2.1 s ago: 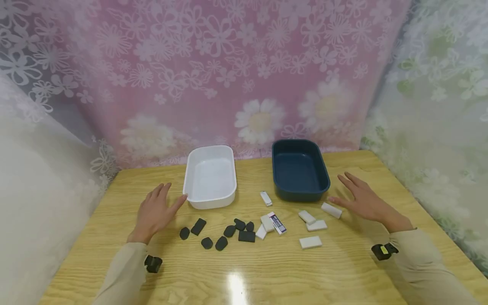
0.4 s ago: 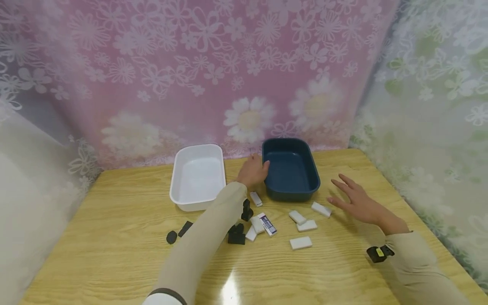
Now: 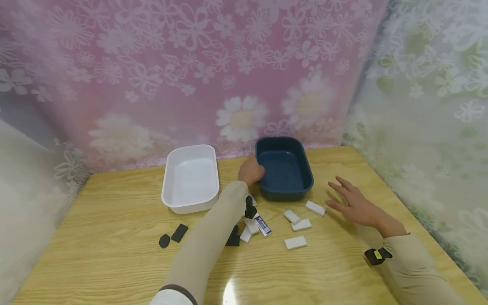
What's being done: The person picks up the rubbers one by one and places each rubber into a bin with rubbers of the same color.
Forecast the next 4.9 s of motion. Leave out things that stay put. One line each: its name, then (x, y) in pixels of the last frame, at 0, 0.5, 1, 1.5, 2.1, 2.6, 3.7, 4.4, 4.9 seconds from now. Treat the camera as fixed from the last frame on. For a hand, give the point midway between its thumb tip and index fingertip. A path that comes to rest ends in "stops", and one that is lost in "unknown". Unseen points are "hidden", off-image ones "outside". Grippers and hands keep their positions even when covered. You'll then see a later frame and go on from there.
white rectangular eraser: (315, 208) (315, 208) (314, 207) (323, 184) (283, 172) (274, 180) (276, 184) stops
right hand: (333, 192) (321, 204) (318, 210) (327, 187) (289, 173) (281, 180) (307, 202) (293, 217) (296, 209)

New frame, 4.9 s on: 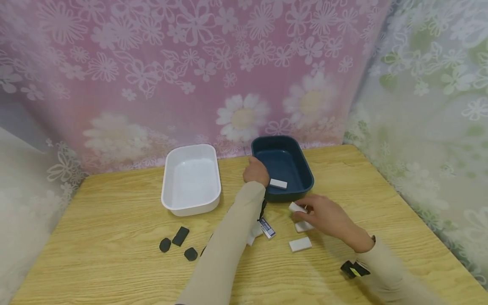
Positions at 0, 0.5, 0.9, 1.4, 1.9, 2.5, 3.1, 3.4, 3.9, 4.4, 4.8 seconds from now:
white rectangular eraser: (297, 208) (301, 170) (285, 167) (278, 173) stops
white rectangular eraser: (304, 226) (304, 226) (304, 226) (304, 226) (304, 226) (304, 226) (304, 227) (301, 221) (292, 176) (286, 172) (287, 173)
right hand: (300, 210) (304, 171) (289, 168) (283, 173) (290, 173) (308, 203) (305, 228) (303, 222) (296, 174) stops

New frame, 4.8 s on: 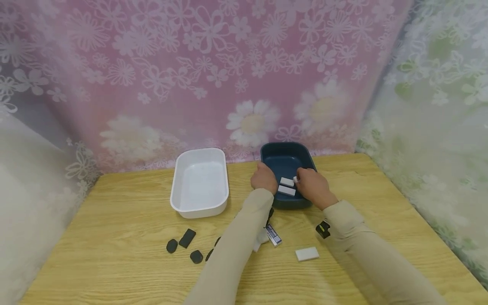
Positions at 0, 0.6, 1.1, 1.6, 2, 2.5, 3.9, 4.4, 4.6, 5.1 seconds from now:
white rectangular eraser: (307, 254) (307, 254) (307, 254) (307, 254) (307, 254) (306, 254) (289, 165) (285, 166) stops
right hand: (303, 181) (300, 182) (310, 196) (310, 253) (309, 256) (308, 255) (294, 166) (291, 168) (291, 169) (301, 160)

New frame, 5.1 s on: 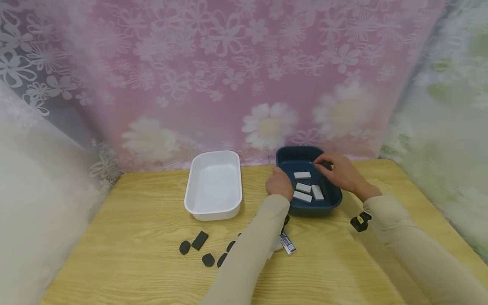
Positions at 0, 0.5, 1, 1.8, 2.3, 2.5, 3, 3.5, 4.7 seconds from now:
white rectangular eraser: hidden hidden hidden hidden (274, 210) (274, 210) (274, 208) hidden (291, 167)
left hand: (287, 178) (285, 176) (286, 177) (285, 176) (283, 173) (279, 187) (278, 215) (281, 216) (293, 174)
right hand: (319, 166) (333, 161) (332, 167) (334, 171) stops

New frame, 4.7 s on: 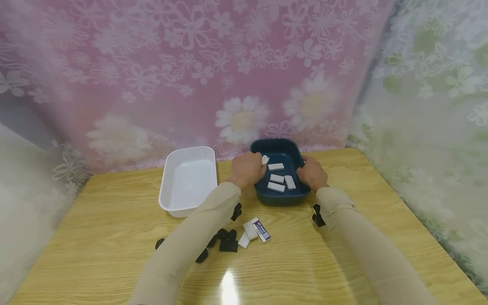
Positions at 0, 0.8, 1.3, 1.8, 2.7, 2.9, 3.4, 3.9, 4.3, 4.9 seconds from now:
white rectangular eraser: (265, 160) (264, 172) (263, 180) stops
white rectangular eraser: (251, 230) (251, 230) (251, 230) (249, 229) (249, 220) (250, 196) (265, 170) stops
left hand: (266, 167) (273, 171) (256, 190) (257, 230) (257, 219) (257, 199) (272, 172) (271, 166) (272, 169) (270, 159)

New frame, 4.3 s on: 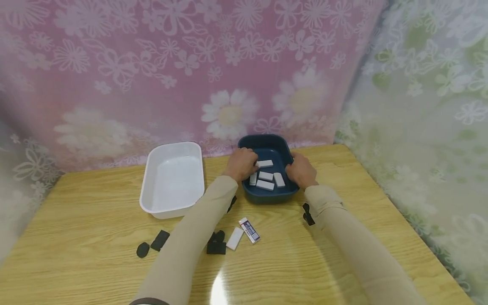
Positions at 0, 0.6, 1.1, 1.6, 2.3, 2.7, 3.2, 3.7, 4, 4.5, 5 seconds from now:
eraser with blue printed sleeve: (249, 230) (249, 230) (249, 230) (252, 232) (252, 214) (255, 176) (263, 168) (263, 170) stops
left hand: (262, 166) (260, 157) (251, 212) (260, 227) (261, 213) (264, 177) (270, 168) (270, 169) (271, 172) (272, 172) (260, 168)

